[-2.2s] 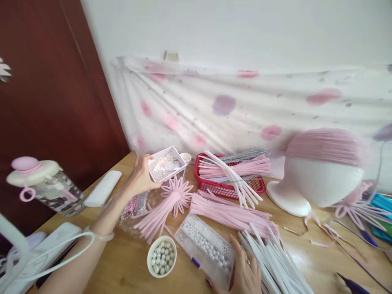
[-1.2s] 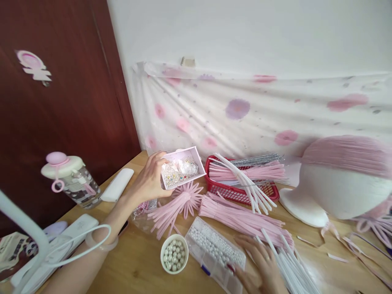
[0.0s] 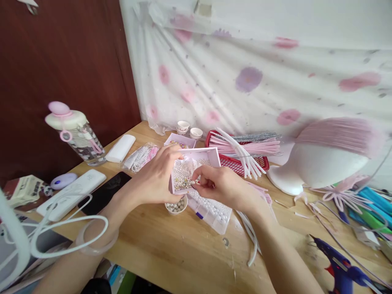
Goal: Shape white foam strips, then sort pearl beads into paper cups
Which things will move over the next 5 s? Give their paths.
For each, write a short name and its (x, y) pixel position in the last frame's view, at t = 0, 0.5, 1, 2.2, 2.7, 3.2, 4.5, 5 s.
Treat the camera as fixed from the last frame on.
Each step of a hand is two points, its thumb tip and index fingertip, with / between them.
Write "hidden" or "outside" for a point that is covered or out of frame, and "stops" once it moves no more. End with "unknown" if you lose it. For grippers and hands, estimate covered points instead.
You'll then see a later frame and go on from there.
lilac box of small pale beads: (192, 168) (165, 160) (164, 158) (152, 173) hidden hidden (149, 194) (149, 194)
paper cup of pearls: (176, 204) (176, 204) hidden (177, 206) (185, 208) stops
clear plastic bead case: (210, 210) (210, 210) (210, 210) (210, 210) (208, 205) (215, 212) (213, 223) (209, 224)
left hand: (180, 190)/(187, 160) (163, 184)/(148, 154) (162, 180)/(147, 152) (146, 189)/(132, 170) unknown
right hand: (202, 186)/(196, 183) (185, 202)/(183, 207) unknown

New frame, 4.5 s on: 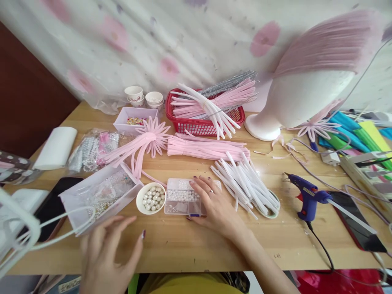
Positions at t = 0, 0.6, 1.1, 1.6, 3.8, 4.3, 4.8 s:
lilac box of small pale beads: (101, 198) (101, 198) (101, 193) (113, 193) (98, 105) stops
lilac box of colorful gems: (136, 121) (136, 121) (136, 121) (136, 121) (136, 121) (132, 115) (82, 93)
clear plastic bead case: (191, 197) (187, 199) (165, 188) stops
left hand: (136, 233)/(134, 218) (130, 224)/(132, 243) (115, 206)/(121, 202) (106, 208)/(89, 177) (93, 99)/(83, 94) (123, 114)/(119, 109) (82, 106)/(75, 104)

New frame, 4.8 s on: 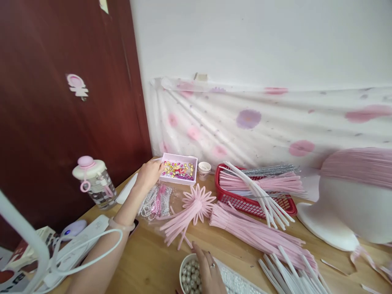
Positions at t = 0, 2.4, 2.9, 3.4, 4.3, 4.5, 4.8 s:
lilac box of colorful gems: (179, 169) hidden hidden (178, 259) stops

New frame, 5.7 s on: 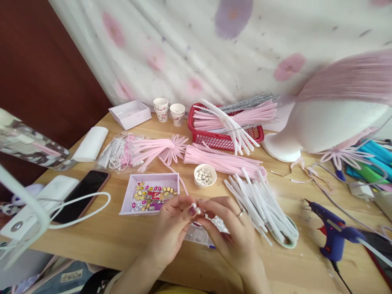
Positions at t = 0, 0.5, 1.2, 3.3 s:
large clear plastic bag: (118, 154) (118, 154) (125, 152) (115, 133)
single white pearl: (194, 206) (185, 187) hidden hidden
single white pearl: (198, 211) (212, 180) hidden hidden
left hand: (196, 206)/(192, 201) (183, 188)/(187, 186) (110, 150)/(104, 145) (121, 102)/(114, 107)
right hand: (203, 214)/(199, 203) (215, 185)/(209, 178) (202, 183)/(214, 167) (138, 134)/(141, 135)

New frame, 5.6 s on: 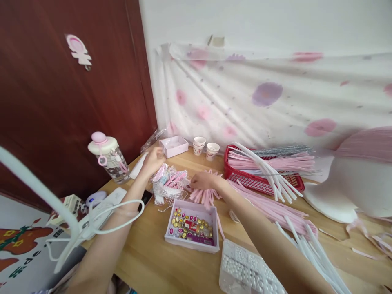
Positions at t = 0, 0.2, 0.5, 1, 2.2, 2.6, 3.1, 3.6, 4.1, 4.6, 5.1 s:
lilac box of colorful gems: (192, 225) (192, 225) (192, 225) (192, 225) (192, 225) (191, 217) stops
pink pipe cleaner flower bundle: (206, 191) (211, 195) (207, 183) stops
small packet of white pearls: hidden hidden hidden (179, 174) (212, 195) (208, 167) (219, 172) (235, 209) (234, 240) (246, 241) (252, 242)
clear packet of silvery beads: (159, 186) (160, 185) (157, 179) (160, 183) (160, 183) (174, 197) (162, 185) (161, 185) (164, 188) stops
packet of pink bead strings: (177, 180) (177, 180) (179, 181) (185, 186) (182, 189) stops
slim packet of pastel beads: hidden (163, 171) (161, 173) (161, 173) (170, 172) (174, 179) stops
left hand: (165, 156)/(163, 153) (164, 182)/(161, 177) (173, 190)/(171, 184) (175, 195)/(186, 193) (175, 176)/(174, 170) (175, 199)/(176, 195) (168, 181)/(166, 175) (170, 177)/(165, 172) (233, 221)/(229, 237) (237, 214)/(238, 233) (254, 231)/(255, 228)
right hand: (186, 186)/(185, 185) (193, 191)/(193, 188) (192, 188)/(192, 184) (182, 172)/(182, 168) (211, 188)/(208, 191) (206, 164)/(201, 166) (219, 169)/(219, 170) (227, 209)/(227, 200) (227, 256)/(229, 223) (248, 260)/(239, 232) (246, 261)/(243, 239)

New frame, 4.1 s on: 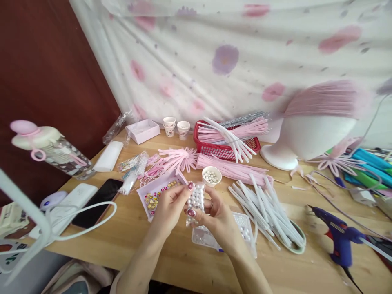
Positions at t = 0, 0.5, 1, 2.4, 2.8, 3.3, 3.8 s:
lilac box of colorful gems: (160, 194) (160, 194) (160, 194) (160, 194) (160, 194) (170, 192) (170, 194)
small packet of white pearls: (195, 201) (207, 199) (210, 198) (205, 201) (181, 192) (176, 191) (175, 194)
left hand: (193, 185)/(193, 200) (198, 179)/(202, 195) (210, 189)/(214, 187) (202, 181)/(197, 193) (179, 174)/(175, 182) (172, 177)/(172, 179) (164, 178)/(170, 180)
right hand: (186, 215)/(193, 188) (204, 212)/(204, 194) (204, 214)/(206, 198) (212, 224)/(213, 212) (195, 221)/(193, 210) (188, 214)/(183, 211) (216, 175)/(217, 179)

